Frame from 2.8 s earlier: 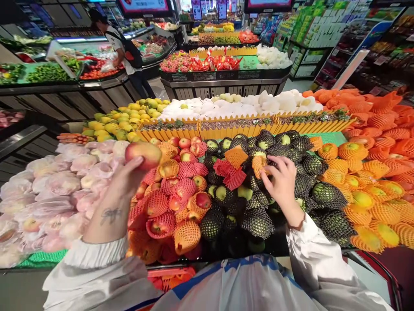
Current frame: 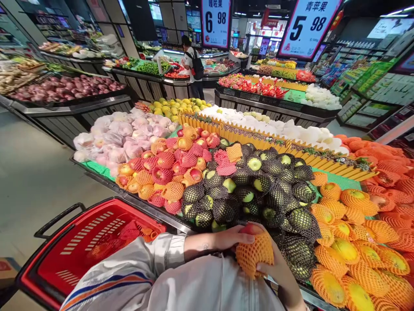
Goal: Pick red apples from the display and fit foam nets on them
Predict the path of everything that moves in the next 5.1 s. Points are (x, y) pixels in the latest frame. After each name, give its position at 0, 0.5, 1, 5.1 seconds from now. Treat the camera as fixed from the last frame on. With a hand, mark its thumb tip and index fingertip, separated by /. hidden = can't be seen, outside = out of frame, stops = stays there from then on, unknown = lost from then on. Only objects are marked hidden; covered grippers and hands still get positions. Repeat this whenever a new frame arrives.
red-yellow apple: (254, 241) (261, 228) (243, 232) hidden
orange foam net: (255, 254) (262, 241) (241, 233) hidden
left hand: (256, 241)/(261, 245) (258, 223)/(255, 222) (240, 225)/(246, 215) (181, 130)/(176, 125)

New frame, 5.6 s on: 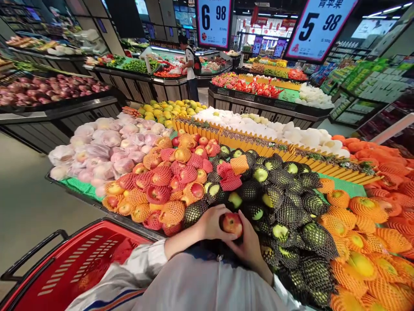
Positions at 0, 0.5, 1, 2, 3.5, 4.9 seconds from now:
red apple: (232, 225) (247, 222) (246, 223) (246, 223) (247, 237) (245, 245)
pink foam net: (230, 182) (233, 183) (227, 202) (229, 215) (251, 246) (245, 248)
left hand: (234, 238)/(231, 220) (234, 199)/(233, 192) (220, 202)/(211, 191) (231, 218)/(228, 216) (246, 232)/(246, 216) (240, 236)/(242, 235)
right hand: (227, 237)/(239, 213) (237, 224)/(251, 213) (236, 225)/(249, 213) (237, 225)/(249, 213) (252, 233)/(243, 223) (246, 240)/(245, 224)

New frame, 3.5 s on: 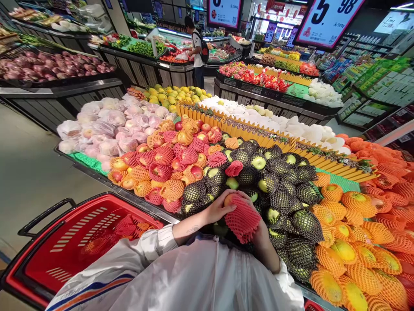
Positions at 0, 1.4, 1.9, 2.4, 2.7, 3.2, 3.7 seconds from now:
red apple: (239, 212) (237, 218) (240, 223) (243, 220) (241, 220) (240, 216) (233, 208)
pink foam net: (243, 219) (237, 220) (242, 225) (243, 220) (240, 221) (239, 217) (232, 209)
left hand: (239, 206)/(241, 195) (233, 209)/(236, 211) (236, 214)/(243, 205) (234, 206)/(239, 216) (228, 225)/(244, 199) (237, 239)/(244, 198) (235, 232)/(237, 195)

